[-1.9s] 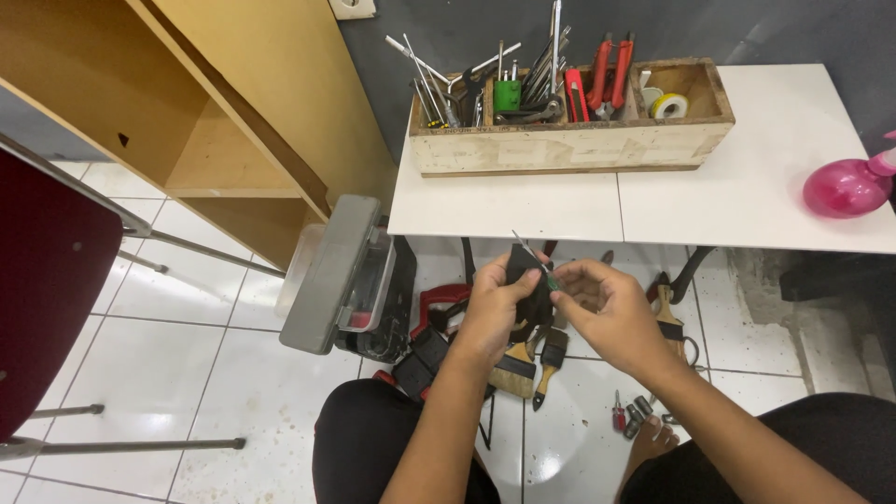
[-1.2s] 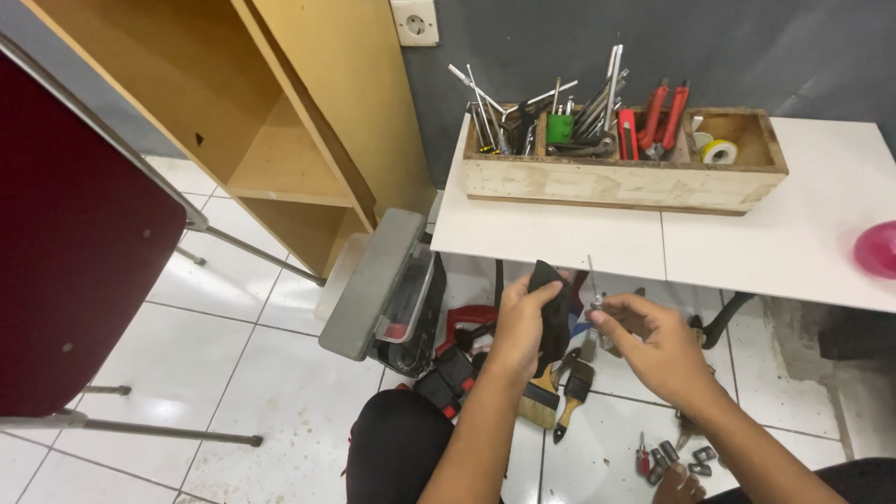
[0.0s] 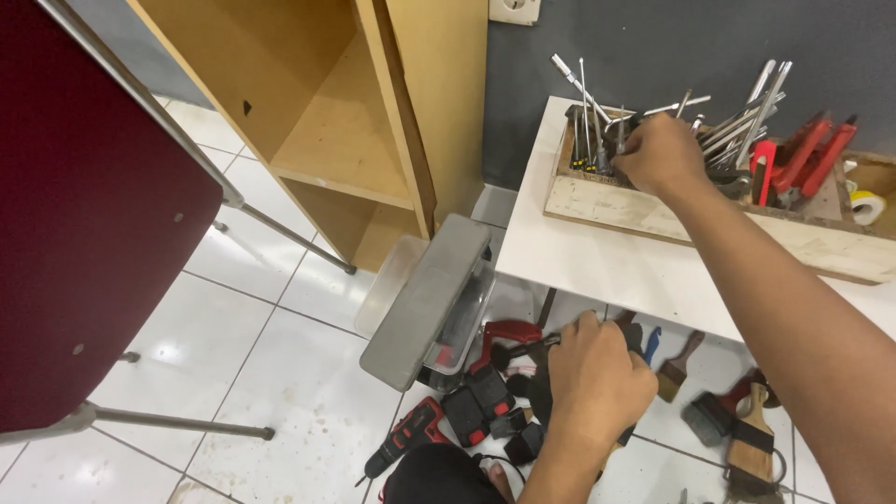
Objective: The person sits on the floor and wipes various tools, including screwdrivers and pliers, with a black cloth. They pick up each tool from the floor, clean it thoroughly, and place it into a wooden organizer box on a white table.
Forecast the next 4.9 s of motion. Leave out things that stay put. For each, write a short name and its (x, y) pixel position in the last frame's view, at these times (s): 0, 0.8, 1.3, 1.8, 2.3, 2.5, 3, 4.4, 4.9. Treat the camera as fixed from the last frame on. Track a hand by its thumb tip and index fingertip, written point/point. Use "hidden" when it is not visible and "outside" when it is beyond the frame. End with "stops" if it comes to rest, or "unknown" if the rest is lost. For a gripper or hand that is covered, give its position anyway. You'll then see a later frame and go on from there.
black cloth: (629, 339) (641, 344) (643, 353) (651, 434) (611, 446) (600, 446) (595, 447) (673, 427) (721, 393)
stubby red-handled screwdriver: outside outside outside outside hidden hidden hidden (692, 402) (817, 416)
left hand: (620, 360)/(615, 368) (633, 360)/(624, 372) (659, 372)/(640, 387) (701, 394)/(662, 375) (625, 419)/(621, 432) (615, 419)/(608, 431) (597, 415)/(599, 426) (702, 408)/(665, 388) (712, 378)/(717, 344)
right hand: (617, 163)/(625, 162) (627, 172)/(624, 168) (705, 249)/(686, 249) (671, 425)/(665, 440) (683, 466)/(692, 464) (680, 488)/(698, 494) (644, 460)/(642, 454) (692, 399)/(676, 397) (796, 422)/(790, 386)

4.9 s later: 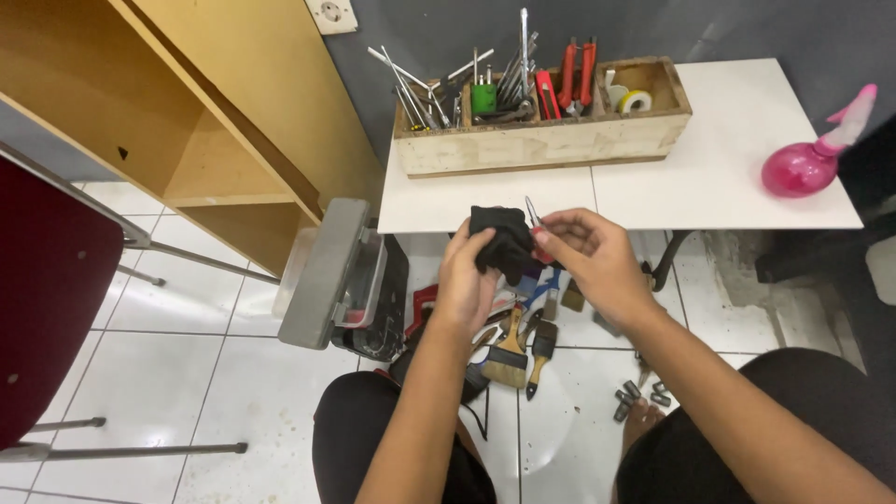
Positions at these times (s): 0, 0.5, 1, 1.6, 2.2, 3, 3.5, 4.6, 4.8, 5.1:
black cloth: (504, 242) (518, 259) (511, 274) (518, 266) (516, 271) (535, 269) (527, 267) (514, 260) (527, 260) (529, 269)
stubby red-handled screwdriver: (538, 227) (531, 245) (520, 259) (535, 249) (525, 254) (554, 259) (544, 257) (542, 260) (548, 244) (545, 259)
left hand: (491, 232)/(494, 210) (507, 237)/(531, 227) (507, 237)/(519, 245) (495, 242)/(538, 222) (511, 244)/(524, 247) (536, 245)/(548, 244) (522, 241)/(535, 236) (492, 235)/(511, 229) (511, 233)/(534, 221) (526, 242)/(543, 246)
right hand: (537, 239)/(539, 221) (543, 253)/(538, 239) (519, 278)/(525, 262) (553, 256)/(545, 252) (537, 277)/(543, 262) (571, 262)/(574, 263) (546, 280)/(568, 279) (551, 282)/(574, 281) (574, 260)/(580, 263) (552, 278)/(567, 265)

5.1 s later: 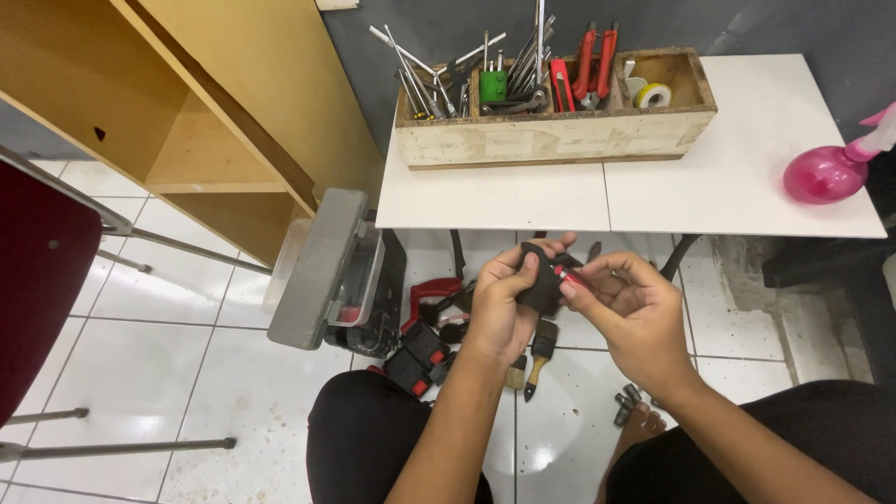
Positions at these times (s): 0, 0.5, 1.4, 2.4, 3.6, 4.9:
black cloth: (542, 280) (522, 264) (503, 266) (517, 272) (549, 273) (543, 302)
stubby red-handled screwdriver: (566, 276) (572, 261) (556, 282) (556, 281) (562, 268) (519, 279)
left hand: (539, 250)/(557, 255) (502, 235)/(527, 223) (474, 236)/(488, 228) (498, 240)/(511, 236) (540, 251)/(568, 238) (524, 247)/(524, 270)
right hand: (566, 290)/(583, 276) (587, 276)/(598, 272) (564, 303)/(582, 295) (558, 300)/(580, 306) (586, 273)/(583, 274) (536, 312)/(548, 267)

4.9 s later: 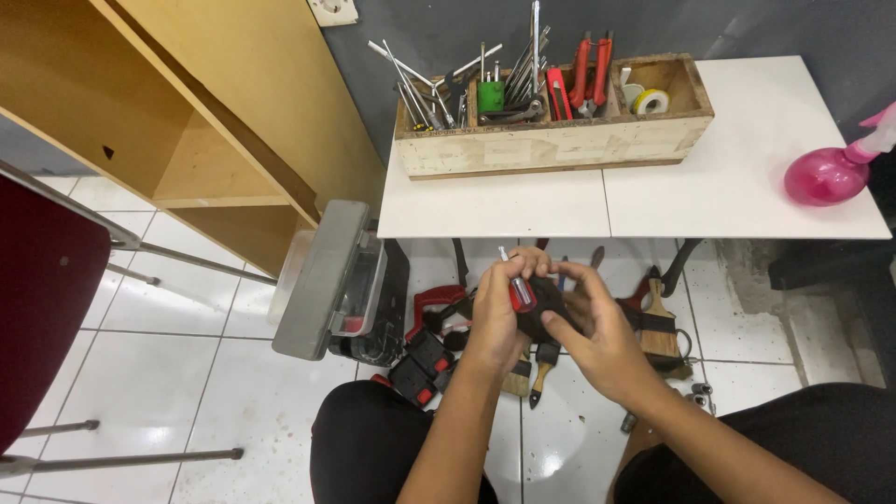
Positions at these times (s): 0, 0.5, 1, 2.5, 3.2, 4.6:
black cloth: (543, 308) (553, 289) (549, 271) (557, 296) (592, 270) (631, 259)
stubby red-handled screwdriver: (518, 286) (506, 278) (519, 282) (513, 285) (555, 256) (585, 287)
left hand: (523, 253)/(523, 276) (493, 243)/(543, 250) (530, 239)/(562, 241) (483, 242)/(531, 207) (564, 268)/(557, 245) (578, 278)/(584, 264)
right hand: (536, 318)/(548, 273) (563, 288)/(565, 280) (544, 307)/(549, 280) (548, 291)/(551, 276) (567, 277)/(583, 252) (618, 241)/(622, 231)

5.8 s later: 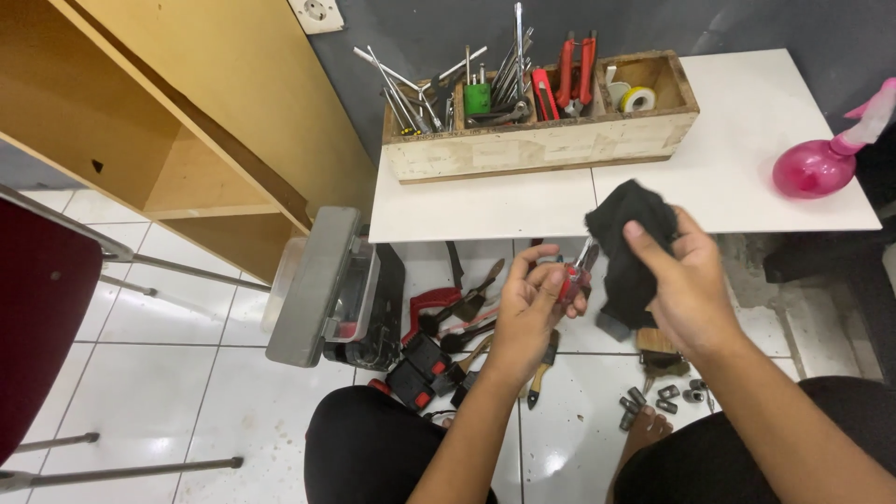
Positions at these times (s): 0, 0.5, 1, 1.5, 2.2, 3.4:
black cloth: (630, 252) (608, 270) (633, 248) (610, 261) (606, 259) (600, 264)
right hand: (626, 228)/(631, 213) (585, 255)/(598, 235) (630, 218)/(640, 204) (588, 246)/(603, 227) (594, 242)/(605, 226) (584, 246)/(604, 233)

